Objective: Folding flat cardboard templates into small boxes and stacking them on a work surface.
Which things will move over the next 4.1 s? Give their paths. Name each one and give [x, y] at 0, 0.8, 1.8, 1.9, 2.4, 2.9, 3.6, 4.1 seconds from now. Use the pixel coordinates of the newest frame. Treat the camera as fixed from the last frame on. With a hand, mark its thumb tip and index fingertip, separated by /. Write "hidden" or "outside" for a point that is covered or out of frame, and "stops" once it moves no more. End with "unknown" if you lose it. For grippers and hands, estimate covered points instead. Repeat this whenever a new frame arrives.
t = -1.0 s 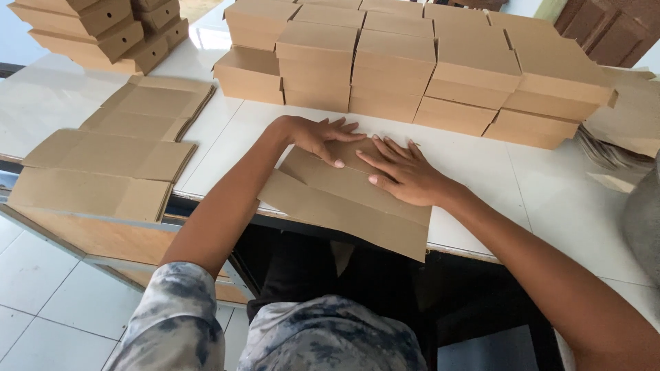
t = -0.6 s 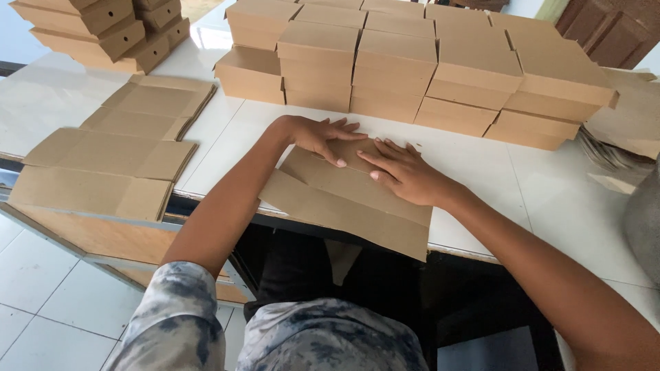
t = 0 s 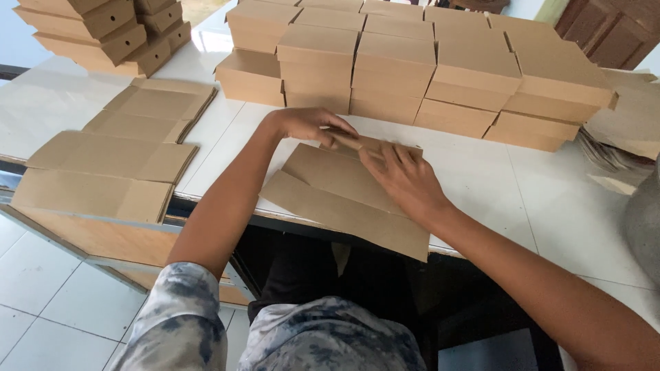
flat brown cardboard box template: [351, 193] [364, 214] [375, 212] stops
left hand: [338, 149]/[358, 137] [332, 116]/[325, 124] [358, 132]/[353, 126] [360, 134]/[360, 125] [368, 136]/[370, 129] [362, 134]/[369, 128] [357, 137]/[361, 127] [359, 138]/[361, 126]
right hand: [385, 170]/[361, 149] [363, 191]/[361, 175] [386, 174]/[389, 151] stops

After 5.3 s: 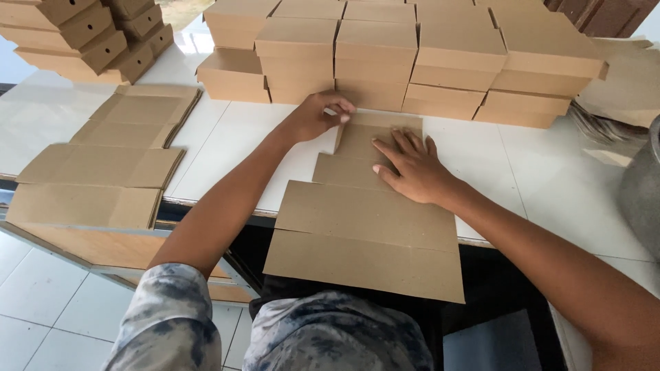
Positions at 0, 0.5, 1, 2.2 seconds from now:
left hand: [347, 120]/[354, 111] [360, 132]/[357, 114] [359, 150]/[361, 119] [337, 161]/[323, 157]

